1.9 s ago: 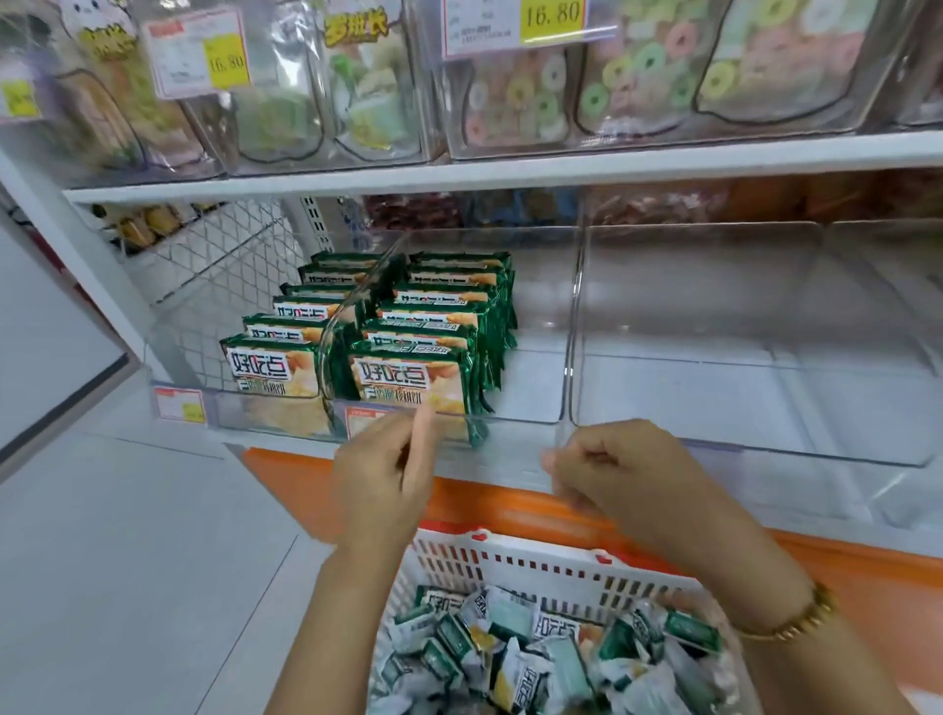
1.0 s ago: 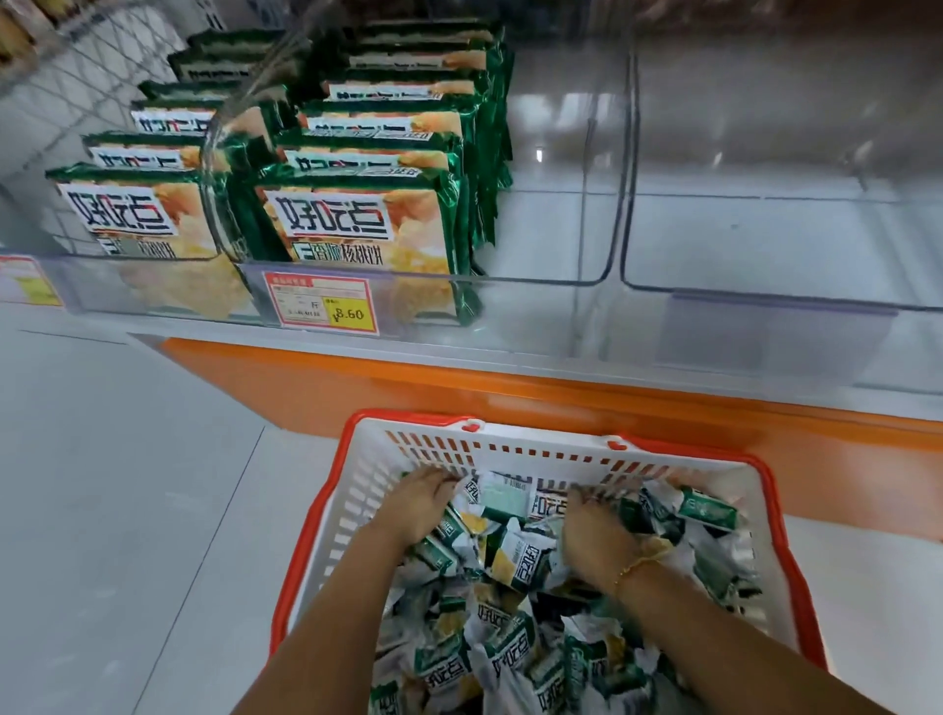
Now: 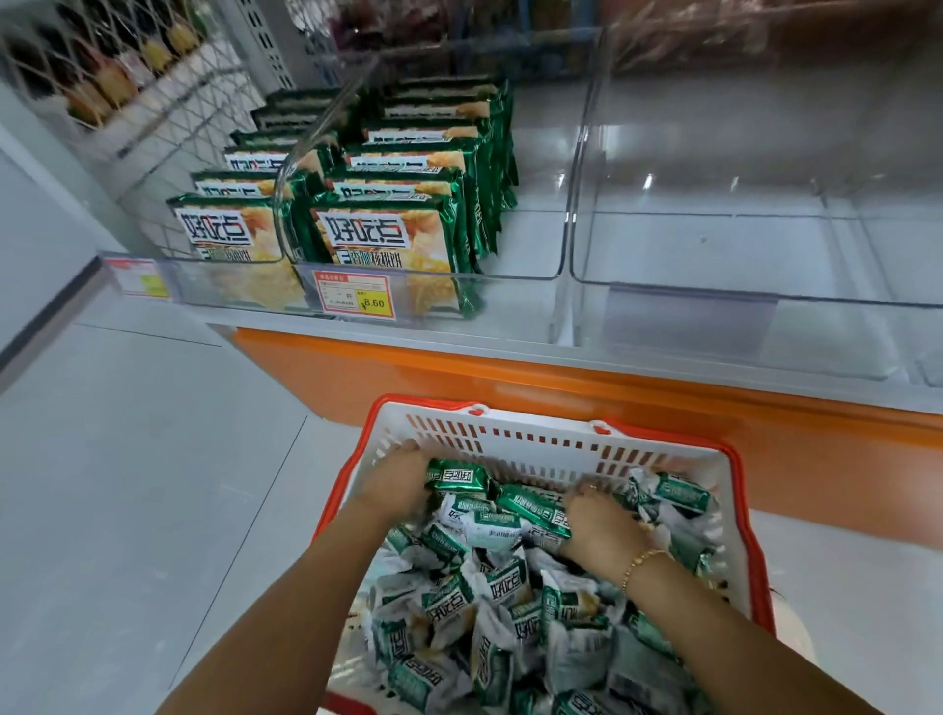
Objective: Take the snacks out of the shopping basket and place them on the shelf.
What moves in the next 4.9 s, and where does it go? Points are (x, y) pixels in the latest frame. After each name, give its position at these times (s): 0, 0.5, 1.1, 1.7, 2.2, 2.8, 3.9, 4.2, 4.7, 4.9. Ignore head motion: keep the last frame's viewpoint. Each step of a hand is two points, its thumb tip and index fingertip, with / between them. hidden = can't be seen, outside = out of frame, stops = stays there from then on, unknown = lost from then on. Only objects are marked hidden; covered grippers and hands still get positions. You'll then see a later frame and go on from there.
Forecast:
large green walnut biscuit pack: (535, 510) (518, 471) (487, 490) (408, 456) (341, 74) (395, 16) (419, 42) (418, 45) (392, 15) (392, 15)
large green walnut biscuit pack: (458, 478) (336, 485) (330, 519) (207, 483) (278, 172) hidden hidden hidden hidden hidden
left hand: (422, 493)/(432, 449) (374, 427)/(368, 397) (417, 374)/(437, 417) (367, 450)/(399, 382) (177, 61)/(299, 140) (360, 171)/(360, 161) (359, 174)/(356, 151) (376, 186)/(354, 154) (407, 414)/(399, 432) (435, 470)/(438, 450)
right hand: (570, 539)/(567, 500) (536, 452)/(529, 425) (500, 408)/(498, 420) (518, 388)/(521, 427) (402, 57)/(416, 101) outside/(466, 13) (455, 49)/outside (446, 76)/(491, 38) (457, 417)/(493, 443) (539, 482)/(541, 488)

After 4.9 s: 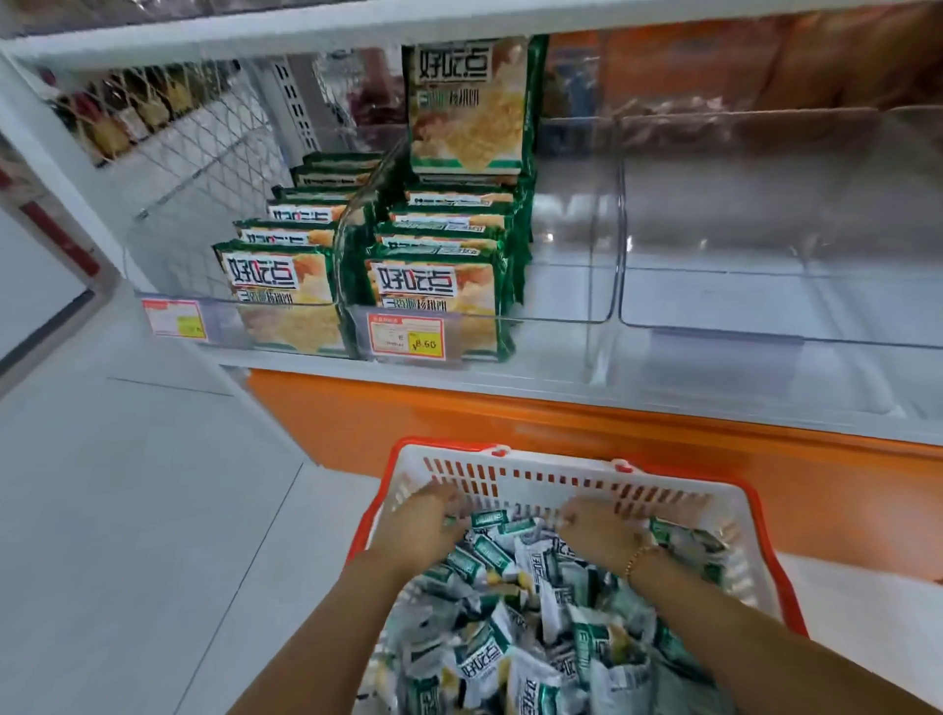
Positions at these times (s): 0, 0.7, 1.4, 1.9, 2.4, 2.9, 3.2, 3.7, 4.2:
large green walnut biscuit pack: hidden (463, 516) (469, 532) (474, 545) (445, 508) (397, 490) (364, 525) hidden hidden
large green walnut biscuit pack: hidden hidden hidden hidden (527, 569) (523, 544) (493, 557) (535, 496) (509, 389)
left hand: (463, 515)/(462, 494) (480, 520)/(468, 546) (480, 517)/(473, 518) (443, 565)/(449, 531) (434, 502)/(429, 468) (380, 464)/(371, 442) (435, 428)/(402, 417) (407, 410)/(465, 450) (458, 380)/(469, 388)
right hand: (562, 526)/(566, 532) (536, 518)/(550, 547) (566, 567)/(559, 524) (557, 567)/(554, 565) (559, 558)/(556, 556) (514, 525)/(497, 499) (472, 498)/(459, 468) (510, 428)/(529, 424) (516, 267)/(478, 271)

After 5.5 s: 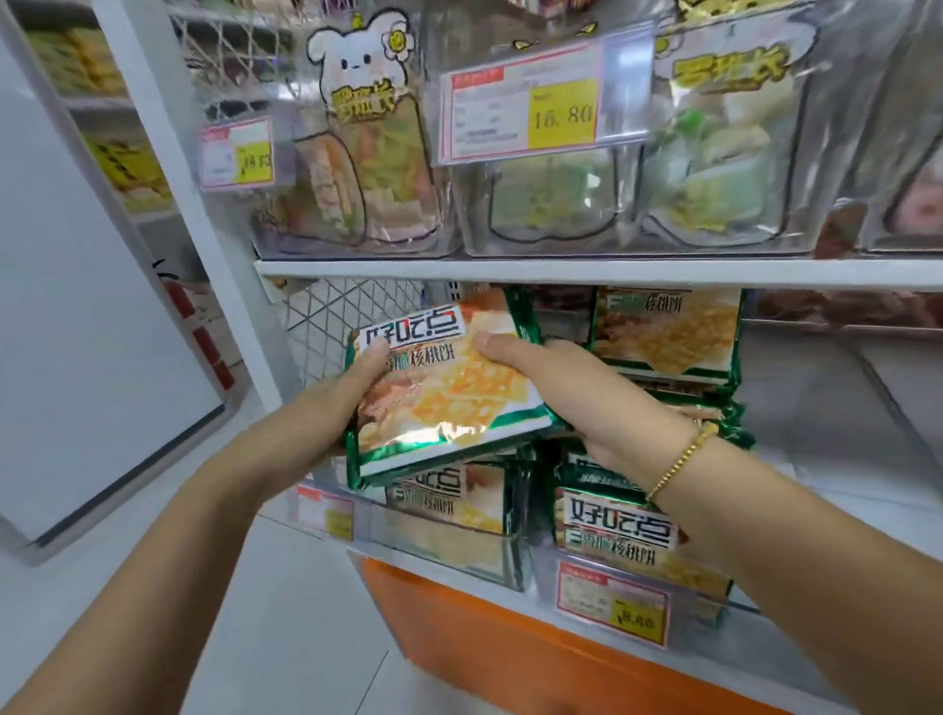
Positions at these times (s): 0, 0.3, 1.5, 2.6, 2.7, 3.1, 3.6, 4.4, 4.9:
large green walnut biscuit pack: (446, 386) (433, 349) (503, 323) (509, 309) stops
left hand: (400, 347)/(439, 388) (418, 347)/(439, 356) (497, 313)/(498, 315) (643, 701)/outside outside outside outside outside outside
right hand: (474, 328)/(508, 335) (484, 294)/(501, 314) (524, 381)/(557, 338) outside outside outside outside outside outside

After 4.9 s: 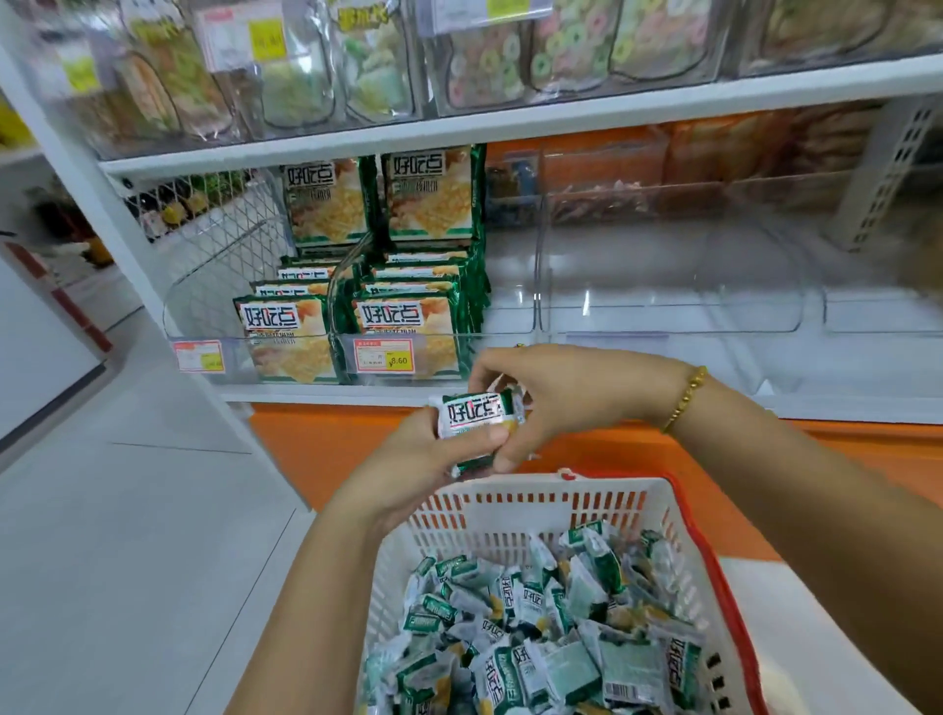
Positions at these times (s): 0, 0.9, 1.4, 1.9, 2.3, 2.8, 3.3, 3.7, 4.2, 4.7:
small white-green snack packet: (477, 417) (588, 233) (571, 280) (578, 269) stops
small white-green snack packet: (483, 450) (600, 213) (578, 261) (575, 257) (575, 257) (575, 257) (575, 257) (575, 257) hidden hidden
small white-green snack packet: hidden hidden hidden hidden (546, 547) (566, 561) (515, 528) (513, 450) (570, 224) (576, 263)
small white-green snack packet: hidden hidden hidden hidden (601, 554) (593, 555) (550, 488) (538, 432) (558, 186) (588, 237)
left hand: (507, 432)/(506, 425) (567, 251)/(543, 224) (549, 274)/(543, 231) (515, 296)/(519, 296) (562, 564)/(552, 567) (614, 584)/(590, 588) (517, 539)/(485, 517) (540, 450)/(527, 449) (586, 238)/(571, 218) (555, 275)/(543, 236)
right hand: (486, 463)/(468, 397) (592, 257)/(604, 254) (563, 283)/(598, 242) (573, 250)/(590, 253) (588, 478)/(601, 490) (594, 592)/(597, 555) (553, 525)/(547, 473) (511, 477)/(511, 421) (579, 260)/(555, 247) (583, 273)/(589, 247)

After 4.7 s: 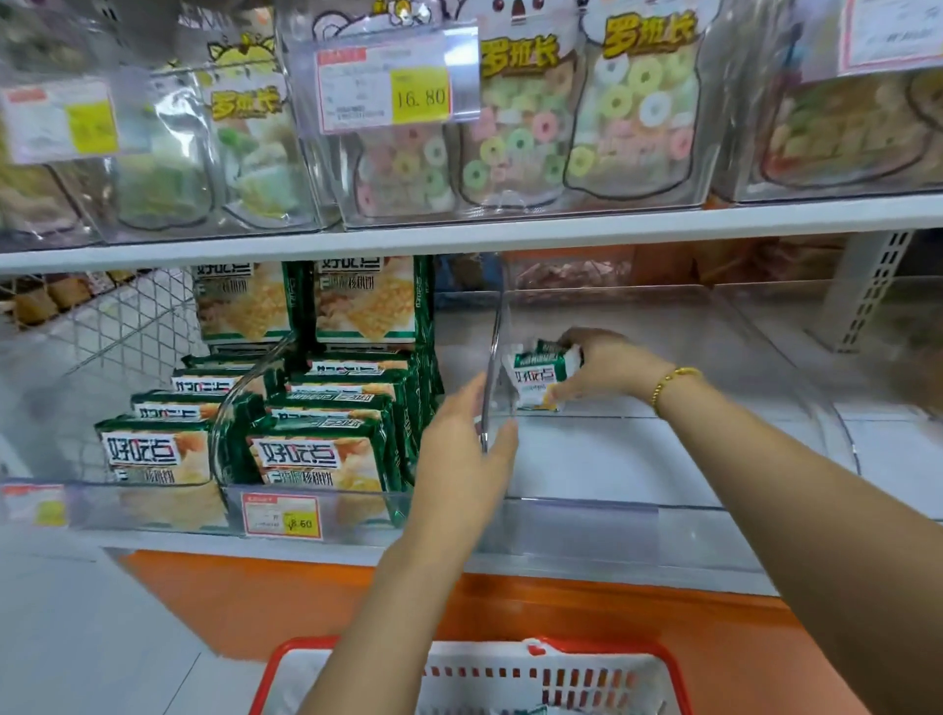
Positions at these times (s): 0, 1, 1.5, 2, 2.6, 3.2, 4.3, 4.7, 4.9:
small white-green snack packet: (538, 379) (541, 401) stops
small white-green snack packet: (551, 351) (540, 400) hidden hidden hidden hidden hidden hidden hidden
small white-green snack packet: hidden hidden outside outside outside (402, 699) (533, 393) (545, 408) (538, 407)
small white-green snack packet: outside outside outside outside (462, 707) (464, 700) (548, 416) (550, 439) (538, 436)
left hand: (507, 417)/(492, 363) (450, 555)/(453, 604) outside outside outside/(421, 707) (361, 685)/(440, 659) (511, 439)/(489, 382) (490, 456)/(487, 401) (488, 457)/(485, 400)
right hand: (546, 395)/(553, 359) (545, 421)/(580, 434) outside outside outside/(441, 694) outside/(464, 714) (548, 442)/(546, 403) (552, 459)/(567, 398) (540, 460)/(554, 398)

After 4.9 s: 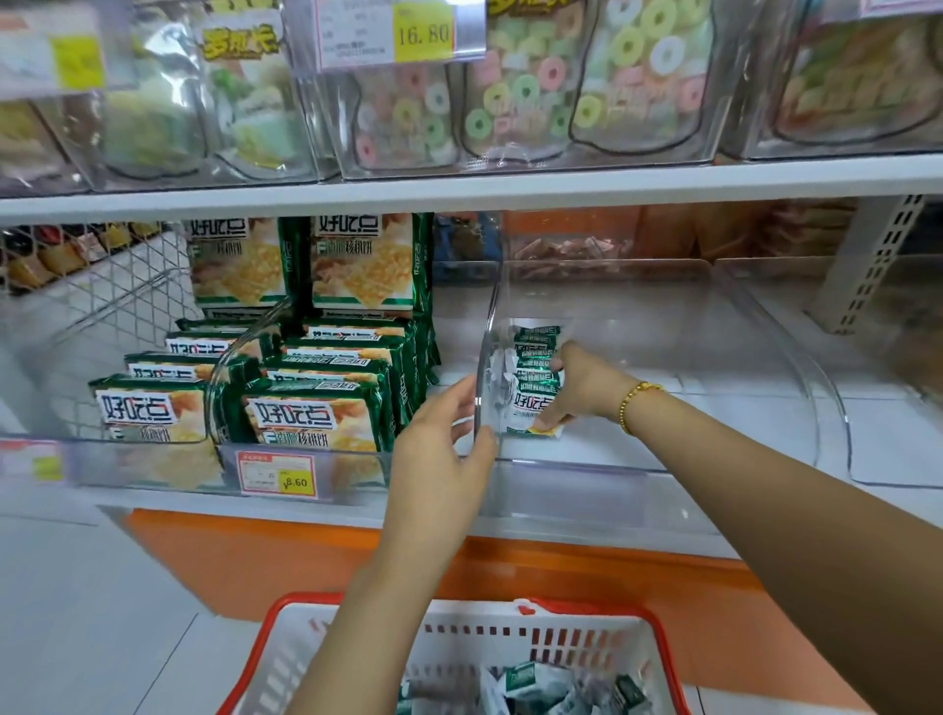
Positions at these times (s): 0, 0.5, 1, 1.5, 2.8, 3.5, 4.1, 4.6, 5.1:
small white-green snack packet: hidden outside outside outside (551, 413) (539, 440) stops
small white-green snack packet: hidden outside outside outside (561, 382) (536, 409) stops
left hand: (484, 421)/(482, 364) outside/(455, 708) outside outside (509, 434)/(478, 369) (497, 512)/(495, 456) outside outside outside
right hand: (535, 429)/(551, 369) (569, 572)/(596, 574) outside outside (571, 440)/(548, 380) (530, 417)/(537, 370) outside outside outside

